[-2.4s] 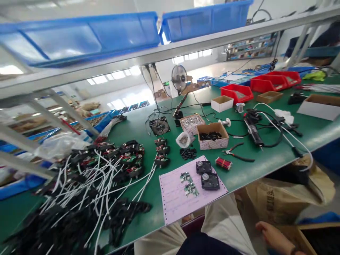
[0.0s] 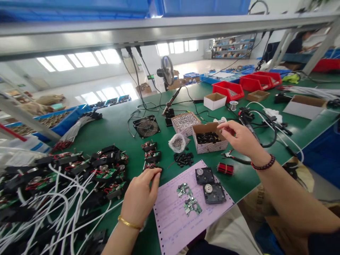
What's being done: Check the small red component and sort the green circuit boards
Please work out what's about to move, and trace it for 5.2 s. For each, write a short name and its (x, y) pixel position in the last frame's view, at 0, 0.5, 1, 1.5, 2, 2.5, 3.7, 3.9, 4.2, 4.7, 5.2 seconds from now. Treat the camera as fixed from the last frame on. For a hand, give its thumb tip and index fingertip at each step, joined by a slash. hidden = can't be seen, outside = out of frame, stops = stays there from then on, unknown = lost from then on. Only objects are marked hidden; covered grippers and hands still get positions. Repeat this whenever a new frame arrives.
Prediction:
bundle of short red wires: (225, 169) (222, 168) (178, 163) (162, 167) (161, 168) (163, 168) (162, 171) stops
left hand: (160, 173)/(162, 172) (195, 171)/(195, 170) (177, 160)/(182, 157) (166, 163)/(168, 162) (166, 163)/(168, 164) (167, 163)/(169, 165) (168, 166)/(170, 166) (168, 165)/(170, 167) (168, 165)/(170, 167) (163, 165)/(167, 165) (171, 165)/(169, 167)
right hand: (222, 131)/(218, 130) (220, 172)/(220, 165) (178, 167)/(176, 157) (172, 162)/(164, 159) (176, 163)/(167, 161) (177, 155)/(179, 158) (175, 163)/(166, 163) (174, 166)/(171, 166) (178, 156)/(179, 159) (178, 157)/(173, 158) (175, 164)/(165, 162)

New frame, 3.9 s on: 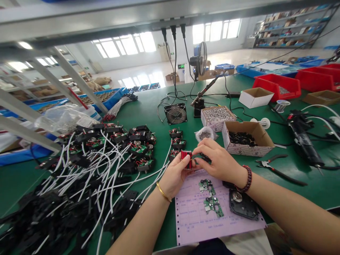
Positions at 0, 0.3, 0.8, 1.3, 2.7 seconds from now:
left hand: (192, 155)/(192, 157) (193, 156)/(192, 158) (188, 153)/(190, 155) (195, 156)/(191, 157) (194, 158)/(185, 151)
right hand: (197, 158)/(194, 157) (203, 148)/(203, 152) (201, 150)/(196, 149) (198, 156)/(189, 151) (191, 171)/(184, 159)

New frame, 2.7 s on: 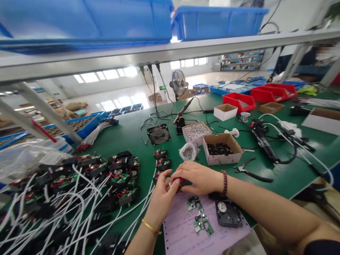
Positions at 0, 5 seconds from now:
left hand: (181, 178)/(173, 171) (190, 192)/(198, 190)

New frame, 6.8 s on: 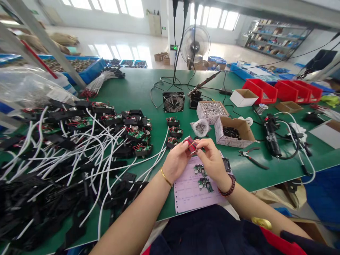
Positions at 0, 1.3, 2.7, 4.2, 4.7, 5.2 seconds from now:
bundle of short red wires: (191, 145) (188, 151) (189, 151) outside hidden hidden
left hand: (188, 142)/(193, 141) (195, 148)/(194, 143) (196, 149)/(192, 144) unknown
right hand: (197, 151)/(197, 150) (196, 151)/(189, 143) (201, 145)/(201, 148) outside unknown

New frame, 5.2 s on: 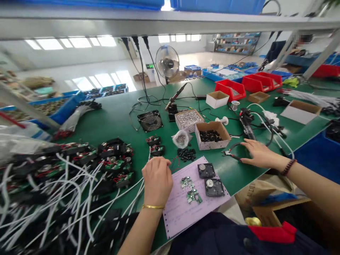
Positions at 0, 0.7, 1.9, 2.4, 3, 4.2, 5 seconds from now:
black-handled cutting pliers: (233, 153) (232, 156) (260, 182) (254, 194) (250, 193) (230, 155) (234, 156)
left hand: (165, 166)/(169, 165) (174, 165)/(175, 167) (209, 191)/(213, 191) (237, 211)/(238, 212) (235, 211)/(234, 212) (191, 198)/(189, 187) (188, 203)/(188, 194)
right hand: (239, 158)/(238, 144) (234, 160)/(233, 154) (255, 194)/(244, 184) (253, 208)/(242, 198) (251, 204)/(242, 193) (227, 163)/(228, 149) (215, 194)/(203, 165)

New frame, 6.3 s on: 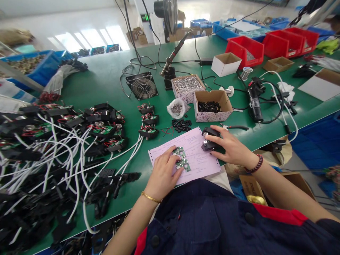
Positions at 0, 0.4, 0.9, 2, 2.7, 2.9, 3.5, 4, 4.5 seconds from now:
black plastic housing with gear: (212, 145) (214, 142) (218, 140) stops
black plastic housing with gear: (211, 132) (213, 131) (221, 128) stops
small green circuit boards: (181, 159) (180, 157) (161, 157) (157, 164) (157, 165) (157, 165) (159, 165) (157, 167) (157, 169)
pink paper sheet: (186, 157) (186, 157) (186, 157) (186, 157) (186, 157) (186, 157) (186, 157) (179, 161) (178, 164)
left hand: (179, 168)/(179, 162) (179, 166)/(178, 160) (160, 166)/(158, 160) (157, 175)/(154, 169) (158, 175)/(155, 169) (158, 175)/(155, 170) (158, 175)/(156, 169) (157, 176)/(155, 171) (158, 178)/(155, 173)
right hand: (212, 150)/(206, 137) (213, 145)/(213, 140) (217, 143)/(218, 130) (200, 164)/(190, 160) (201, 164)/(191, 160) (201, 164)/(190, 160) (201, 164)/(191, 160) (201, 161)/(190, 160) (202, 158)/(189, 156)

